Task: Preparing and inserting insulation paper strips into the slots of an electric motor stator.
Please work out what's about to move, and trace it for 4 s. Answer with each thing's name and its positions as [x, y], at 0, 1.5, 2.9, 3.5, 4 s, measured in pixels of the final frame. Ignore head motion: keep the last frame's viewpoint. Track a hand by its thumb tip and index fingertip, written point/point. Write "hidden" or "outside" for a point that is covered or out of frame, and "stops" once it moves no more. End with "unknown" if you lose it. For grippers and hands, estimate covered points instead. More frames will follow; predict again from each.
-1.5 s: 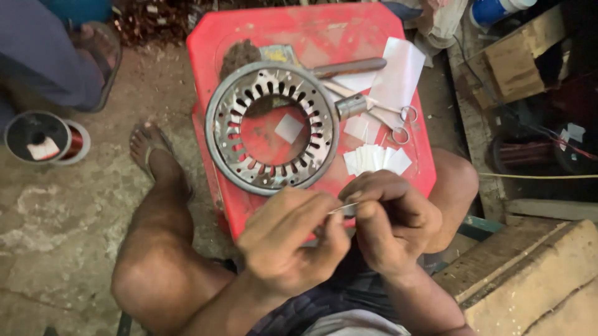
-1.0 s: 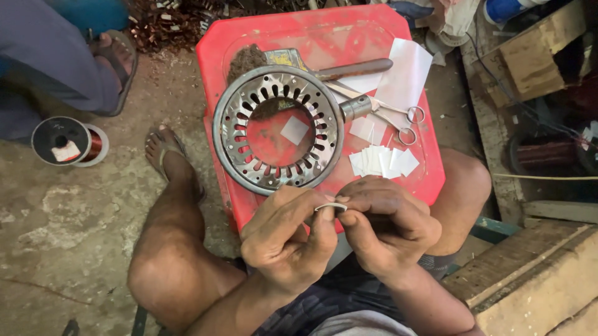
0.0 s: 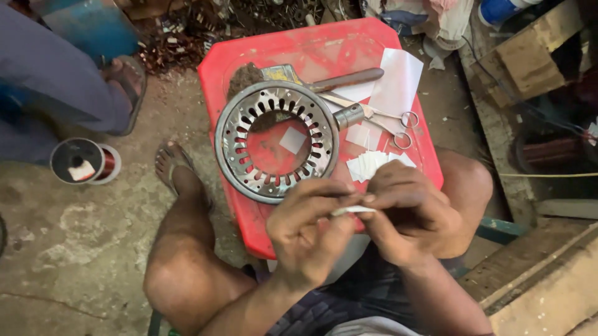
small white insulation paper strip: [353, 211] [371, 203] [353, 200] [377, 198] [358, 228]
left hand: [346, 214]/[351, 199] [357, 204]/[348, 184] [342, 201]/[338, 189] [334, 198]/[331, 189] [337, 217]/[344, 213]
right hand: [359, 208]/[373, 197] [372, 209]/[388, 188] [355, 201]/[367, 196] [400, 211]/[406, 196] [367, 248]/[367, 218]

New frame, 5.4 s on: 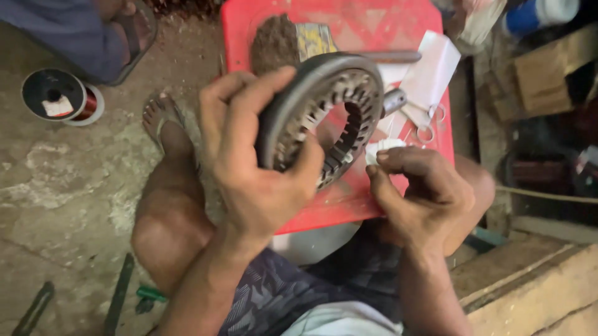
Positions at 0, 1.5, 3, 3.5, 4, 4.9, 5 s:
round metal motor stator: [322, 121] [356, 151] [323, 126] [299, 119] [303, 111] stops
small white insulation paper strip: [374, 157] [366, 168] hidden hidden hidden hidden hidden
small white insulation paper strip: hidden hidden hidden [411, 197] [388, 202] [377, 198] [378, 202]
left hand: [304, 126]/[281, 78] [342, 166]/[345, 130] [320, 148]/[291, 99] [271, 108]/[253, 70] [383, 207]/[384, 183] [371, 197]/[370, 186] [372, 198]/[371, 187]
right hand: [375, 170]/[389, 166] [371, 176]/[383, 161] [435, 162]/[444, 167] [406, 230]/[428, 193] [385, 207]/[378, 202] [389, 206]/[386, 201] [388, 204]/[387, 198]

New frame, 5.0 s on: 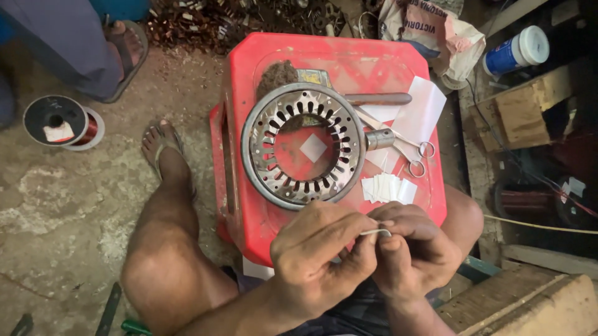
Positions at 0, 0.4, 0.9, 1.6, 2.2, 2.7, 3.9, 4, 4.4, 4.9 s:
small white insulation paper strip: [377, 232] [374, 234] [359, 217] [351, 211] [350, 221] [380, 228] [369, 213] [364, 208] [364, 215] [356, 213]
left hand: [372, 230]/[371, 220] [371, 229]/[368, 214] [351, 215]/[354, 209] [350, 210]/[353, 201] [348, 223]/[356, 212] [374, 223]/[368, 215] [367, 215]/[362, 203] [364, 213]/[357, 203] [358, 215]/[351, 212] [351, 219]/[349, 214]
right hand: [385, 233]/[384, 226] [390, 236]/[390, 223] [365, 223]/[372, 216] [363, 215]/[375, 212] [366, 225]/[378, 214] [384, 223]/[397, 219] [380, 204]/[388, 198] [372, 204]/[381, 203] [382, 206]/[393, 214] [361, 214]/[372, 200]

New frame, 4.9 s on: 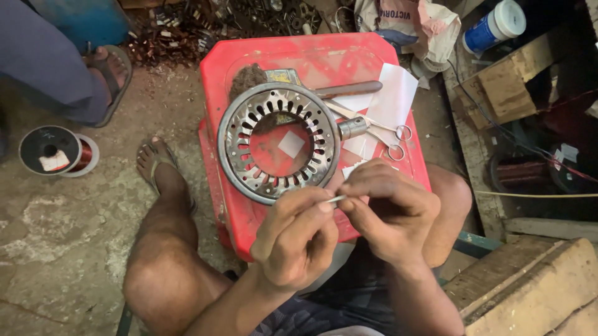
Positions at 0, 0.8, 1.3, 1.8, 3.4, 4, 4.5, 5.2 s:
small white insulation paper strip: [335, 199] [351, 202] [339, 209] [344, 215] hidden [273, 210] [347, 199] [348, 212]
left hand: [330, 205]/[324, 199] [327, 197]/[323, 188] [331, 211]/[333, 200] [340, 217]/[338, 205] unknown
right hand: [343, 201]/[351, 186] [363, 202]/[364, 195] [348, 216]/[365, 195] [362, 223]/[359, 215] [345, 229]/[348, 222] [333, 223]/[340, 209] [353, 196]/[369, 192] [361, 201]/[353, 204]

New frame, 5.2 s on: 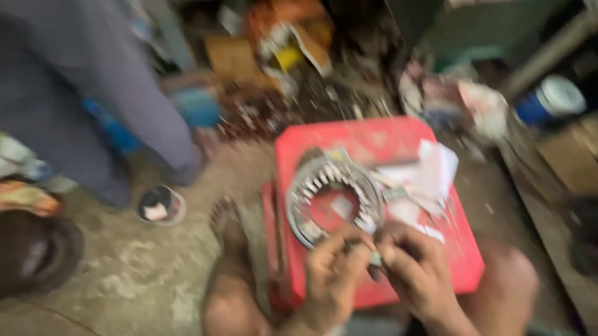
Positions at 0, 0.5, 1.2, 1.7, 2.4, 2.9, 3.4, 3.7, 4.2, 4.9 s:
small white insulation paper strip: [375, 259] hidden hidden [377, 252] [383, 253] [395, 249] [374, 266] [387, 271] [378, 263] [372, 268]
left hand: [365, 250]/[371, 250] [372, 248]/[366, 245] [372, 255]/[361, 257] [368, 252]/[363, 257] [379, 257]/[377, 256] [372, 248]/[378, 239] [365, 255]/[364, 246] [378, 268]/[379, 256] [372, 260]/[370, 262] [355, 272]/[364, 267]
right hand: [385, 249]/[380, 253] [376, 237]/[384, 230] [392, 248]/[399, 247] [380, 246]/[388, 240] [387, 242]/[392, 241] [412, 248]/[411, 239] [377, 275]/[378, 261] [393, 284]/[393, 269] [384, 276]/[391, 252] [375, 276]/[384, 263]

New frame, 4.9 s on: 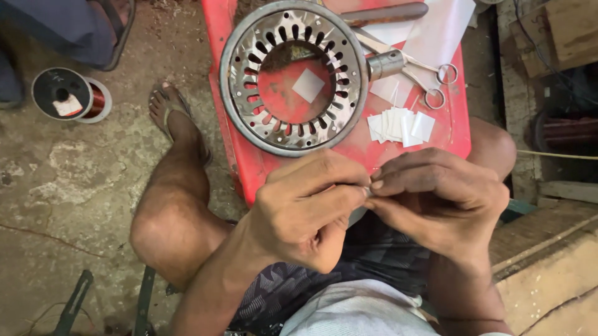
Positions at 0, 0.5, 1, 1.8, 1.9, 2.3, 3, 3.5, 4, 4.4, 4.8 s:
round metal motor stator: [293, 78] [293, 78] [329, 102] [352, 129] [353, 128] [367, 118] [350, 113] [347, 114] [344, 133] [320, 97] [288, 61]
small white insulation paper strip: [368, 190] [387, 158] [385, 137] [377, 138] [377, 138] [379, 135] [381, 131] [379, 130] hidden hidden hidden
left hand: [341, 196]/[357, 193] [257, 56]/[210, 32] [327, 118]/[299, 61] [358, 148]/[349, 102] [358, 147]/[349, 101] [342, 155]/[341, 110] [353, 138]/[337, 65] [346, 140]/[325, 72] [358, 194]/[344, 106] [298, 123]/[286, 82] [265, 40]/[240, 1]
right hand: [370, 199]/[385, 183] [388, 153]/[409, 153] [387, 144]/[403, 141] [383, 144]/[392, 135] [378, 145]/[389, 132] [401, 141]/[400, 130] [393, 146]/[394, 131] [388, 139]/[392, 128] [407, 142]/[420, 148] [462, 151]/[478, 150] [408, 187]/[432, 150]

